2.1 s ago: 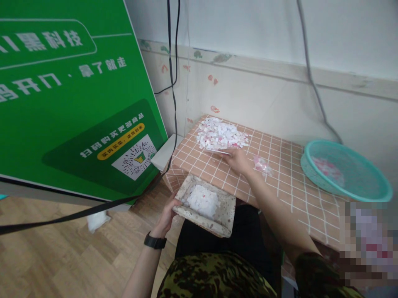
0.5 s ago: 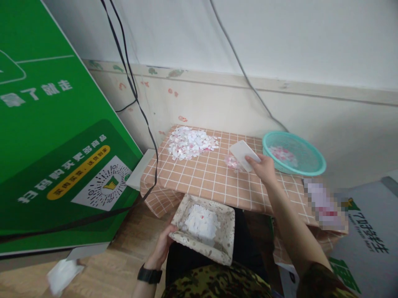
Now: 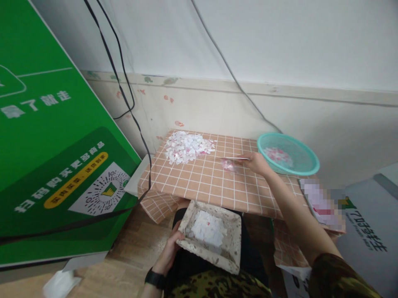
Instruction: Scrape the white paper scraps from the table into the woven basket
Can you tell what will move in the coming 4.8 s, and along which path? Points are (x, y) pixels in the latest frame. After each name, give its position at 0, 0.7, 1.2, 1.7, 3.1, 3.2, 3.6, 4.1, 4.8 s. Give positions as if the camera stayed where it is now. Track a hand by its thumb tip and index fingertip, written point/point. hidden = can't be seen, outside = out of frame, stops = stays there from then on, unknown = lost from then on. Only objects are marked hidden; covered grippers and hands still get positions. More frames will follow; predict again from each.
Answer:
white scraper card: (233, 158) (184, 156) (184, 156) (193, 157) (191, 164) (192, 166) (185, 163) (185, 169) (182, 171)
small clump of white paper scraps: hidden hidden hidden (178, 176) (173, 188) stops
right hand: (239, 161)/(236, 159) (190, 156)/(189, 157) (190, 155)/(188, 153) (194, 154)/(193, 152) (191, 160)/(191, 159) (191, 160)/(192, 158) (186, 159)/(186, 156) (185, 165)/(186, 165) (184, 167)/(183, 166)

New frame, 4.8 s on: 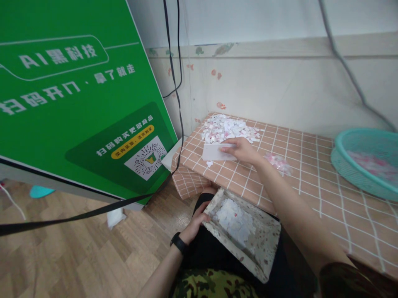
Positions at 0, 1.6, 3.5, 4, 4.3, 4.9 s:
woven basket: (241, 233) (237, 228) hidden (221, 213) stops
white scraper card: (218, 152) (231, 169) (241, 174) (239, 177) (239, 182) (243, 193)
small clump of white paper scraps: (210, 164) (210, 164) (210, 164) (234, 194) hidden hidden
right hand: (222, 148)/(220, 148) (241, 179)/(233, 168) (251, 175)/(245, 171) (248, 183)/(239, 177) (251, 185)/(245, 178) (255, 200)/(246, 192)

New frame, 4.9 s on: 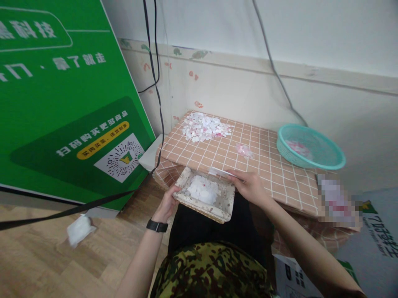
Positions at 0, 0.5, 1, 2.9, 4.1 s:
woven basket: (204, 194) (205, 194) (217, 202) hidden (217, 206)
white scraper card: (221, 173) (217, 149) (207, 133) (211, 136) (209, 136)
left hand: (181, 188)/(184, 186) (182, 189)/(186, 187) (193, 200)/(197, 187) unknown
right hand: (230, 176)/(223, 173) (223, 153)/(220, 149) (209, 131)/(208, 130) (213, 134)/(212, 133) (210, 134)/(206, 133)

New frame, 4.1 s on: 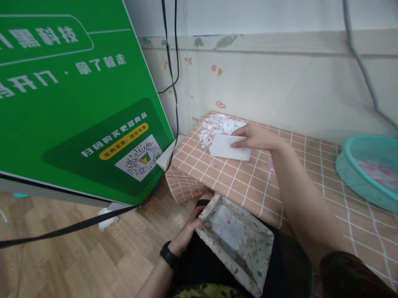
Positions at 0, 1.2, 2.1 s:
woven basket: (235, 241) (228, 232) (224, 228)
white scraper card: (231, 147) (274, 164) (291, 151)
right hand: (232, 145)/(228, 143) (285, 172)/(278, 157) (304, 155)/(304, 145)

